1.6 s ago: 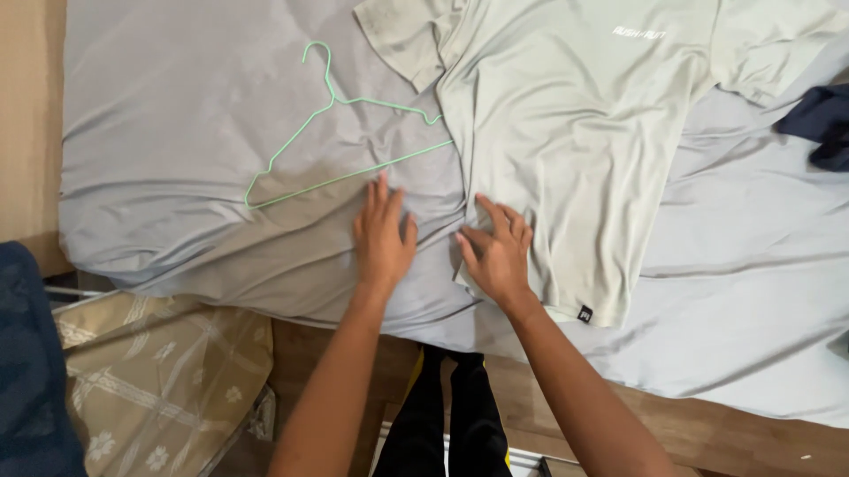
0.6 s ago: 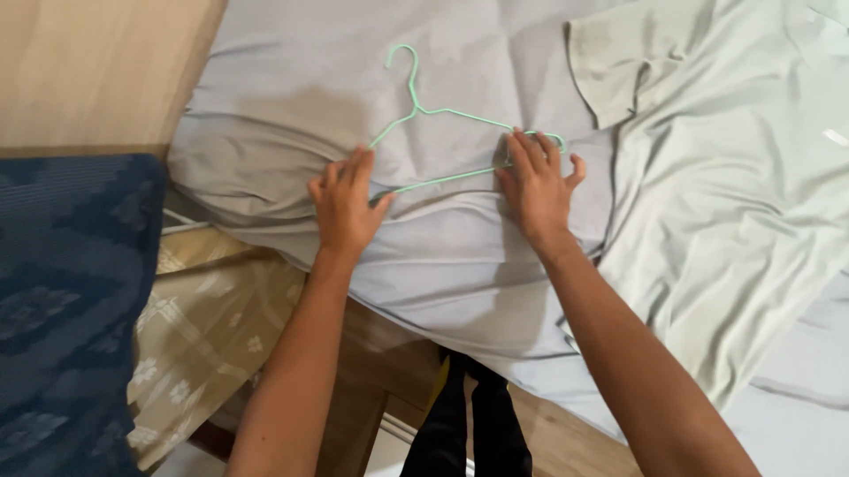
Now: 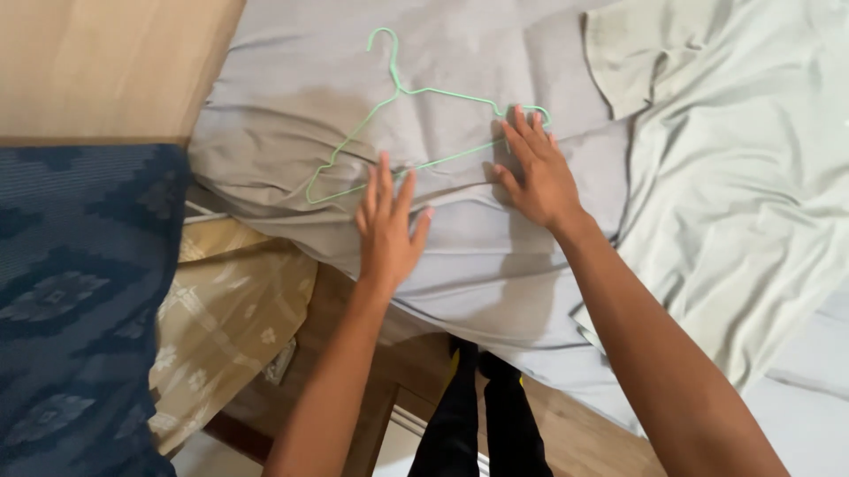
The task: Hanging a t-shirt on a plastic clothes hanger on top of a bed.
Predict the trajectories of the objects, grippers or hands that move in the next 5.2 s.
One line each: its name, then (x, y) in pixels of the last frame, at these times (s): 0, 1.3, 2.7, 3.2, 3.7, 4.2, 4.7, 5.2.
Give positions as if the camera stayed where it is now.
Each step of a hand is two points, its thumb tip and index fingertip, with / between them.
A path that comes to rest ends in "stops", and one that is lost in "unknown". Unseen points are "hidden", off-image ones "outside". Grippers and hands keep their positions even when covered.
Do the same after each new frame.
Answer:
mint green clothes hanger: (415, 126) (467, 116) stops
pale green t-shirt: (749, 186) (749, 186) (705, 205) (696, 193) (695, 196) (724, 188) (713, 185) (731, 183)
left hand: (429, 212)/(410, 170) (634, 322)/(643, 287) (589, 337)/(609, 316) (606, 319)/(621, 304) (630, 250)/(636, 235) (702, 202)/(730, 160) (706, 269)/(775, 213) (717, 172)/(780, 127)
right hand: (500, 171)/(506, 122) (666, 341)/(673, 318) (726, 393)/(730, 375) (763, 391)/(768, 376) (780, 344)/(787, 329) (817, 290)/outside (736, 280)/(807, 225) outside

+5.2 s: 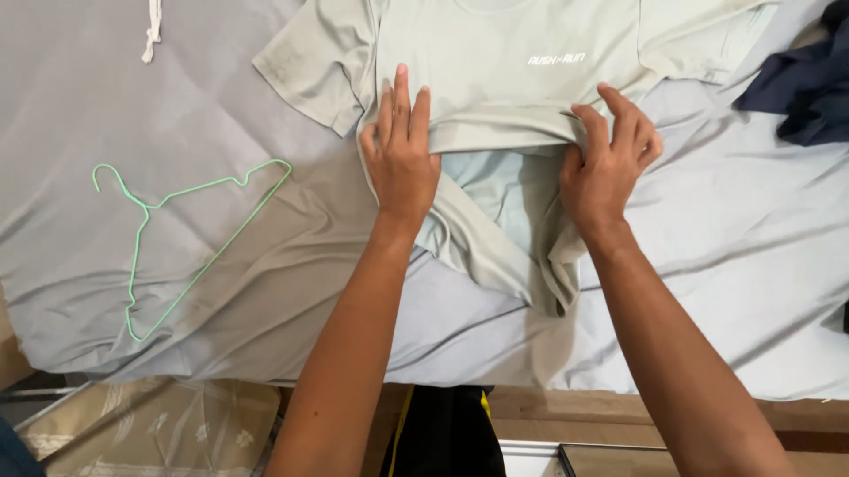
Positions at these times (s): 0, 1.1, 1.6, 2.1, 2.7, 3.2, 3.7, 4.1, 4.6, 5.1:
pale green t-shirt: (497, 119) (489, 117) (488, 105) (490, 93) (493, 61) (501, 40) (495, 38) (493, 36) (497, 46) (500, 49)
left hand: (428, 149)/(429, 93) (462, 176)/(447, 127) (458, 172)/(446, 122) (463, 162)/(450, 109) (443, 114)/(445, 70) (481, 107)/(483, 59) (388, 152)/(389, 136) (445, 115)/(422, 33) (422, 51)/(421, 25) (401, 90)/(421, 28)
right hand: (574, 153)/(572, 118) (513, 173)/(529, 128) (512, 168)/(529, 123) (519, 158)/(535, 111) (552, 112)/(552, 75) (533, 104)/(561, 25) (580, 139)/(588, 125) (544, 103)/(582, 29) (584, 59)/(584, 21) (559, 83)/(577, 19)

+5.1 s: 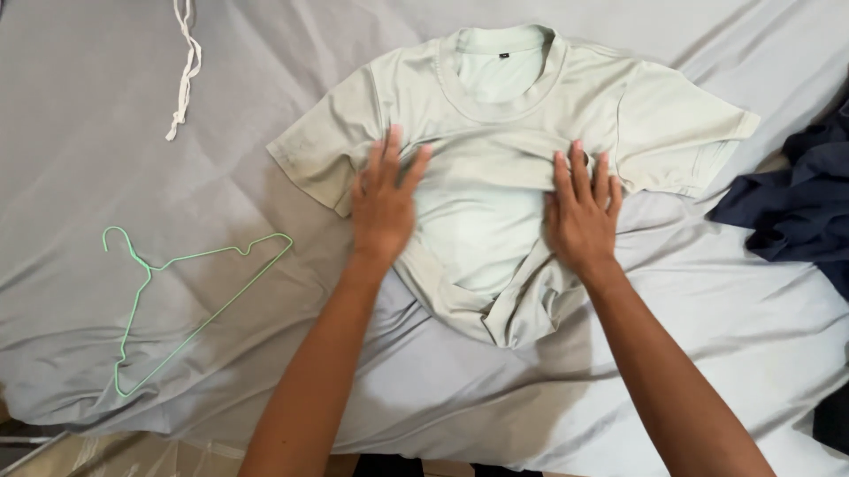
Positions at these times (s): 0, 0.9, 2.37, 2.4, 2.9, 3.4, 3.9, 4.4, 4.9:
mint green clothes hanger: (180, 294) (180, 294) (180, 294) (180, 294) (180, 294) (180, 294) (180, 294) (180, 294) (127, 337)
pale green t-shirt: (494, 170) (489, 180) (490, 205) (490, 205) (492, 208) (493, 187) (483, 173) stops
left hand: (403, 196)/(425, 150) (456, 194)/(453, 152) (452, 223)/(455, 186) (453, 223)/(455, 186) (453, 222)/(456, 185) (459, 204)/(458, 165) (474, 204)/(473, 159) (263, 332)/(215, 298) (190, 375)/(131, 344)
right hand: (545, 201)/(560, 153) (515, 193)/(530, 149) (513, 221)/(528, 182) (513, 221)/(528, 183) (513, 223)/(528, 184) (517, 198)/(529, 157) (500, 199)/(516, 150) (365, 270)/(356, 220) (290, 296)/(263, 246)

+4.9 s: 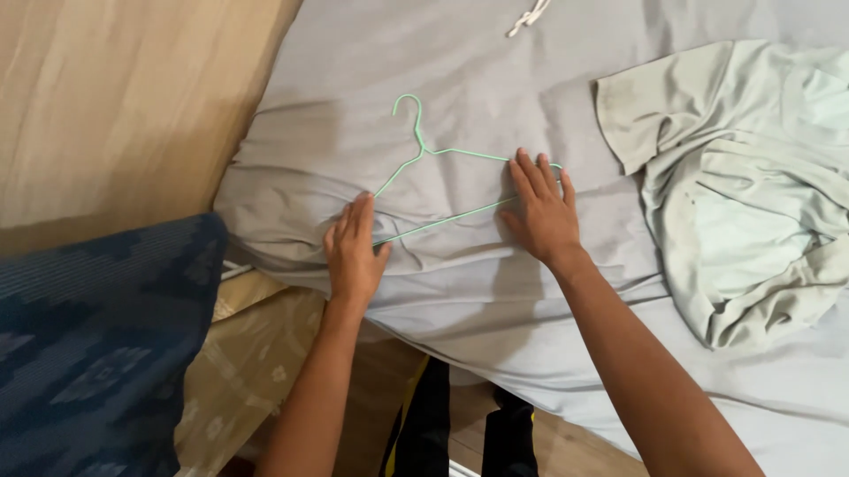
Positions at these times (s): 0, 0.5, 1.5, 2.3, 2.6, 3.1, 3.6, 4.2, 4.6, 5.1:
mint green clothes hanger: (435, 186) (456, 191) (752, 298) (799, 266) (805, 261) (831, 257) (809, 225) (831, 200) (842, 197) outside
left hand: (388, 246)/(367, 196) (393, 243)/(388, 200) (613, 276)/(653, 235) (643, 253)/(683, 208) (644, 249)/(682, 206) (666, 245)/(706, 204) (643, 224)/(675, 184) (652, 201)/(684, 157) (679, 201)/(721, 157) (668, 179)/(701, 130)
right hand: (505, 217)/(514, 160) (524, 225)/(534, 179) (725, 352)/(757, 326) (759, 328)/(794, 304) (766, 326)/(803, 301) (790, 326)/(827, 300) (772, 293)/(809, 266) (784, 266)/(823, 238) (802, 278)/(844, 249) (804, 240)/outside

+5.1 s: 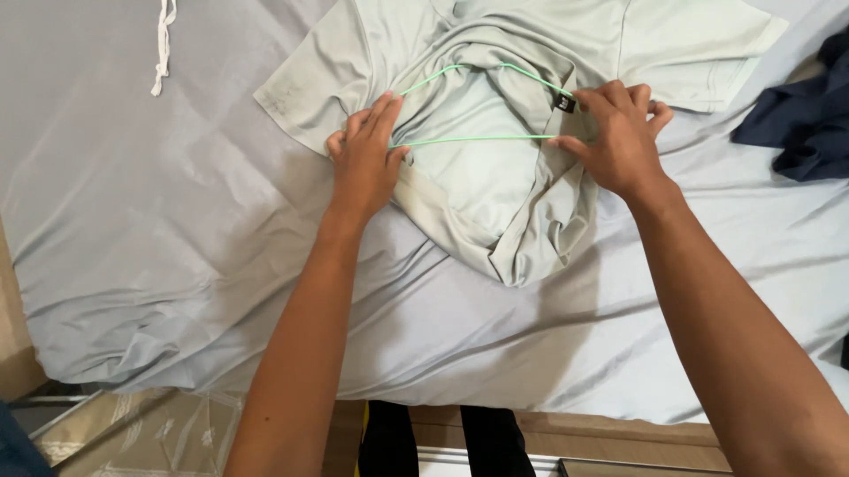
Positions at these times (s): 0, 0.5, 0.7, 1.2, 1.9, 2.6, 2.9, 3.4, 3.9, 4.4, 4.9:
mint green clothes hanger: (483, 101) (501, 87) (493, 95) (491, 100) (495, 102) (498, 101) (496, 102) (495, 101) (493, 105) (502, 105) (502, 96)
left hand: (406, 155)/(398, 100) (428, 137)/(418, 85) (425, 144)/(411, 93) (418, 153)/(410, 107) (426, 151)/(421, 106) stops
right hand: (551, 148)/(576, 99) (544, 142)/(579, 76) (520, 143)/(563, 79) (518, 147)/(564, 88) (526, 147)/(568, 92) (527, 148)/(570, 93) (526, 147)/(567, 92) (527, 149)/(568, 94) (528, 146)/(568, 93) (532, 39)/(551, 0) outside

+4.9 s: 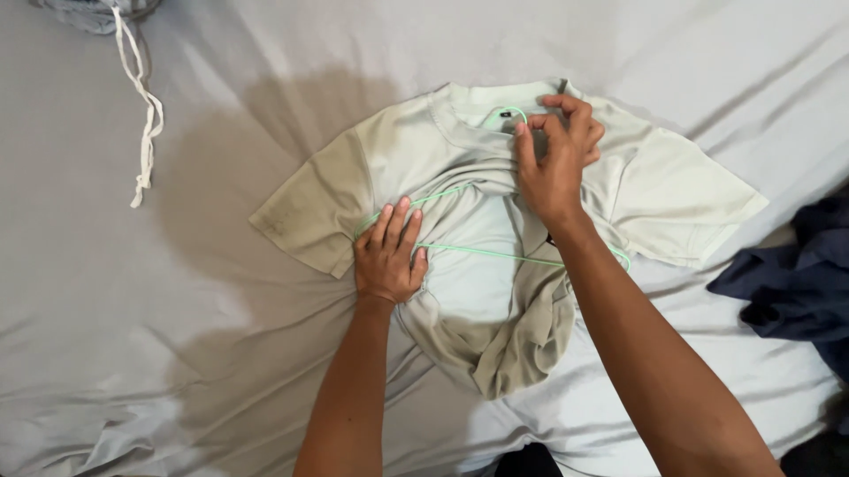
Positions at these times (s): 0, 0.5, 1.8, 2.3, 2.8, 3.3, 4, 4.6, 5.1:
mint green clothes hanger: (494, 212) (492, 220) outside outside outside outside outside outside outside
pale green t-shirt: (494, 219) (481, 215) outside outside outside outside outside outside outside
left hand: (422, 249)/(419, 212) (414, 239)/(410, 207) outside outside outside outside outside outside outside
right hand: (518, 128)/(522, 130) (524, 158)/(528, 158) outside outside outside outside outside outside outside

